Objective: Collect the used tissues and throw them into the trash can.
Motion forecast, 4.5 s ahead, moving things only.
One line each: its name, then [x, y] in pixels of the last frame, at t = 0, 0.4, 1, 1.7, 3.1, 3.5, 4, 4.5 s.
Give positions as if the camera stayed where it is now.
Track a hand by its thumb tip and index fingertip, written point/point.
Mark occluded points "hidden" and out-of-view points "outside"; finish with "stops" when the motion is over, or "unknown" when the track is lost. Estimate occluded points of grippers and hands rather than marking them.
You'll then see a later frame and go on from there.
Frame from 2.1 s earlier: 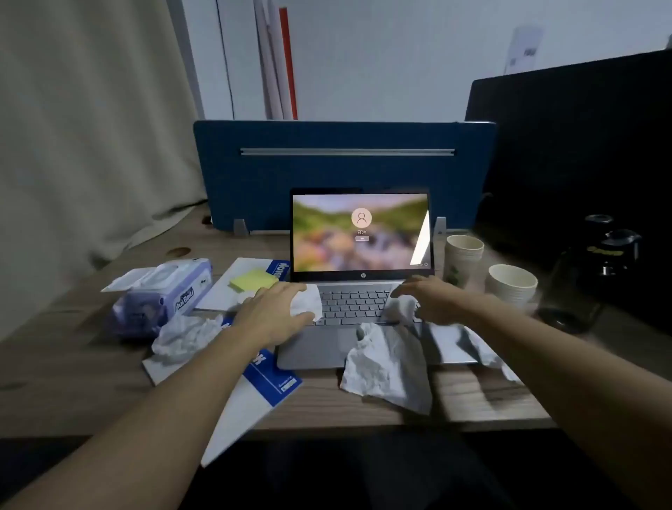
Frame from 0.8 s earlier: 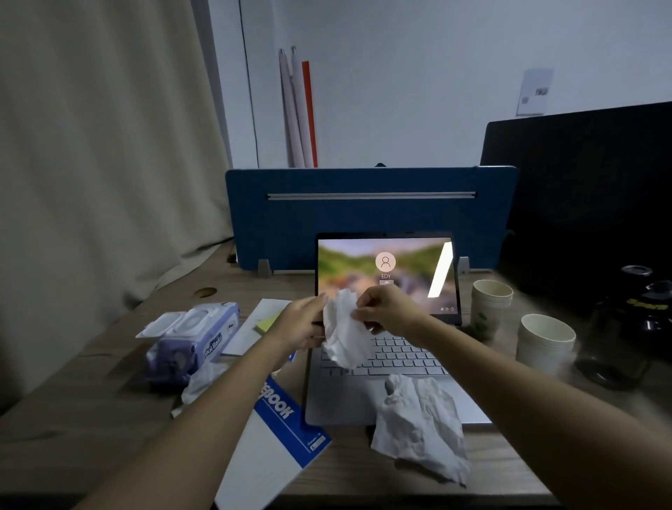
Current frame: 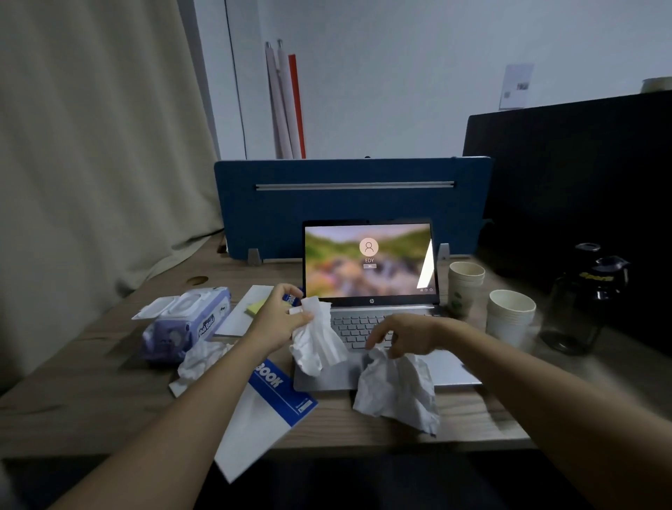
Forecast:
crumpled white tissue: [317, 339] [301, 347] [295, 336] [219, 334] [175, 341] [270, 325] [381, 342] [383, 354]
large crumpled white tissue: [397, 390] [390, 391] [321, 329] hidden hidden hidden hidden hidden
crumpled white tissue: [201, 361] [201, 361] [201, 361] hidden [233, 323] hidden hidden hidden
left hand: [311, 313]/[303, 300] [295, 320]/[300, 316] [296, 295]/[303, 310] [210, 315]/[188, 299] [172, 308]/[179, 314] [261, 307]/[257, 293] [370, 317]/[368, 305] [379, 327]/[372, 317]
right hand: [392, 355]/[368, 347] [383, 367]/[374, 355] [336, 323]/[347, 314] [290, 325]/[293, 320] [229, 312]/[231, 314] [286, 310]/[294, 295] [466, 343]/[469, 334] [474, 357]/[472, 348]

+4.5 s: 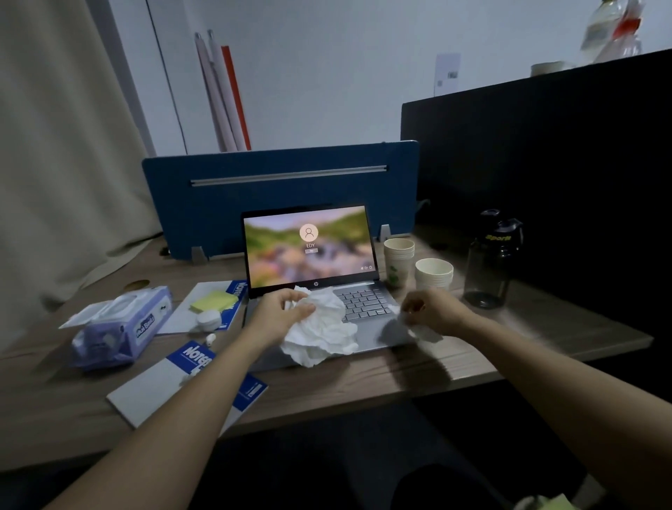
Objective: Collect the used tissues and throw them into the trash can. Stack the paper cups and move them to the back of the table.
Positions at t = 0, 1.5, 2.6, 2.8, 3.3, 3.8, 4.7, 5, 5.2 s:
crumpled white tissue: [318, 327] [503, 397] outside outside outside outside hidden hidden hidden
stack of white paper cups: [434, 276] [434, 276] [434, 276] [434, 276] [434, 276] [434, 276] [427, 282] [413, 227] [404, 210]
left hand: [314, 303]/[309, 295] [483, 373]/[476, 352] outside outside [542, 470]/[543, 457] [510, 405]/[518, 392] [421, 282]/[420, 262] [396, 227]/[408, 209] [385, 213]/[399, 195]
right hand: [405, 320]/[403, 313] [498, 382]/[482, 373] outside outside [586, 501]/[584, 495] [536, 400]/[537, 403] [426, 266]/[439, 247] [412, 212]/[425, 196] [403, 196]/[416, 181]

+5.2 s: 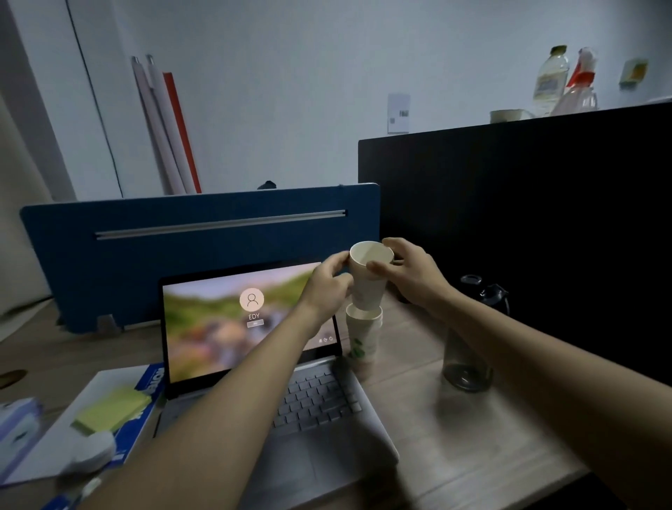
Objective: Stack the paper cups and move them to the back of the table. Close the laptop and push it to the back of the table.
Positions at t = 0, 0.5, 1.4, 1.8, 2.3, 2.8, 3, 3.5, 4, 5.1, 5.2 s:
stack of white paper cups: [369, 274] [365, 314] stops
silver HP laptop: [262, 374] [262, 374] [262, 374] [264, 366] [257, 375] [263, 419] [273, 457] [269, 444] [261, 396] [253, 332] [253, 332]
left hand: [345, 284]/[361, 259] [351, 321]/[359, 300] [213, 308]/[220, 274] [213, 303]/[206, 266] [198, 303]/[198, 264] [202, 378]/[194, 343] [218, 462]/[209, 409] outside/[227, 470] [225, 451]/[231, 410] [226, 358]/[227, 337] [226, 358]/[226, 337]
right hand: [367, 262]/[382, 240] [361, 303]/[374, 286] [284, 300]/[288, 260] [266, 301]/[264, 258] [262, 297]/[265, 255] [273, 367]/[281, 321] [296, 443]/[287, 380] [293, 501]/[291, 450] [279, 433]/[278, 399] [262, 353]/[264, 333] [264, 355]/[266, 334]

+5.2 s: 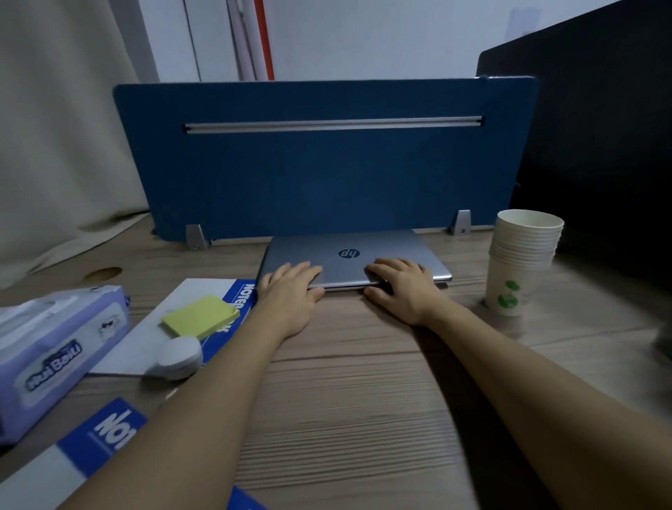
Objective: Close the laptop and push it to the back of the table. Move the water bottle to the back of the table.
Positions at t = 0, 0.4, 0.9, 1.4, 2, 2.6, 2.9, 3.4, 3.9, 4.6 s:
stack of white paper cups: [525, 241] [525, 241] [525, 241] [525, 241] [489, 223] [440, 198] stops
stack of paper cups with green print: [511, 289] [511, 289] [511, 289] [511, 289] [480, 262] [435, 227] stops
dark sports water bottle: outside outside outside outside outside outside outside outside outside [588, 247]
left hand: [319, 284]/[319, 261] [327, 327]/[324, 297] [403, 410]/[380, 350] [452, 362]/[417, 306] [421, 282]/[403, 260] [406, 261]/[392, 261] [406, 267]/[395, 264] [470, 347]/[461, 318] [521, 423]/[500, 381] [427, 326]/[424, 288]
right hand: [366, 286]/[366, 264] [388, 327]/[392, 289] [479, 408]/[481, 351] [531, 342]/[546, 325] [471, 278]/[482, 274] [434, 239]/[441, 248] [439, 242]/[442, 249] [517, 311]/[512, 311] outside [562, 302]/[600, 281]

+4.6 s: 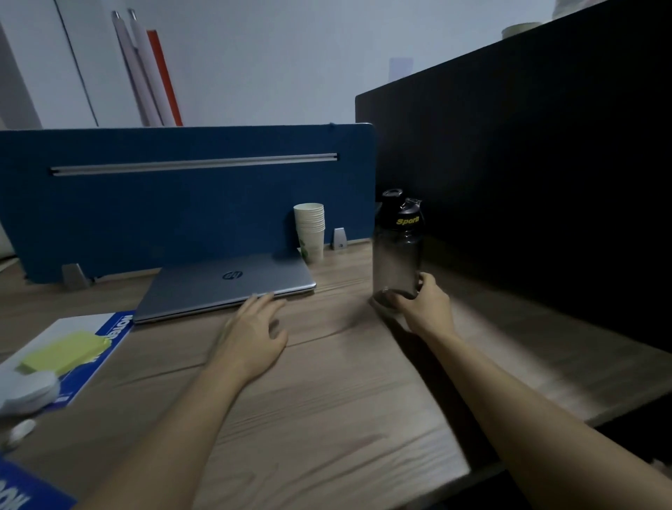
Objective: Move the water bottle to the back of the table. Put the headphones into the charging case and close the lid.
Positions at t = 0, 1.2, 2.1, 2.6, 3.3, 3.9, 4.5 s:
dark sports water bottle: [398, 250] [339, 218] stops
white earbud charging case: [27, 392] [27, 392] [27, 392] [27, 392] [78, 349] [52, 353] [45, 359]
left hand: [285, 327]/[285, 297] [290, 289]/[278, 274] [152, 376]/[153, 342] [27, 404]/[13, 370] [93, 350]/[86, 341] [95, 348]/[90, 339] [105, 372]/[102, 330]
right hand: [383, 293]/[412, 275] [338, 257]/[347, 255] [230, 358]/[248, 329] [105, 375]/[119, 344] [120, 347]/[114, 335] [110, 342]/[116, 344] [140, 313]/[136, 320]

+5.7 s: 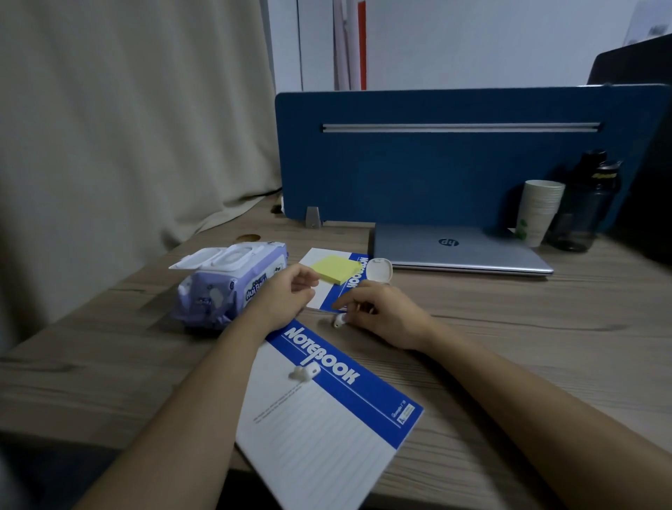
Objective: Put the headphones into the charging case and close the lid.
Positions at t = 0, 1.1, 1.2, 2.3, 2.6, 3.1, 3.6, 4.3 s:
white earbud: [340, 320] [380, 281] [379, 282] [372, 285] stops
white earbud: [307, 372] [307, 372] [307, 372] [307, 372] [307, 372] [307, 372] [344, 328] [383, 283]
right hand: [344, 315]/[335, 306] [389, 277]/[390, 278] [384, 279]/[388, 280] [364, 290]/[367, 279] [364, 291]/[364, 282] [309, 361]/[310, 343] [324, 333]/[323, 329] [392, 285]/[390, 278]

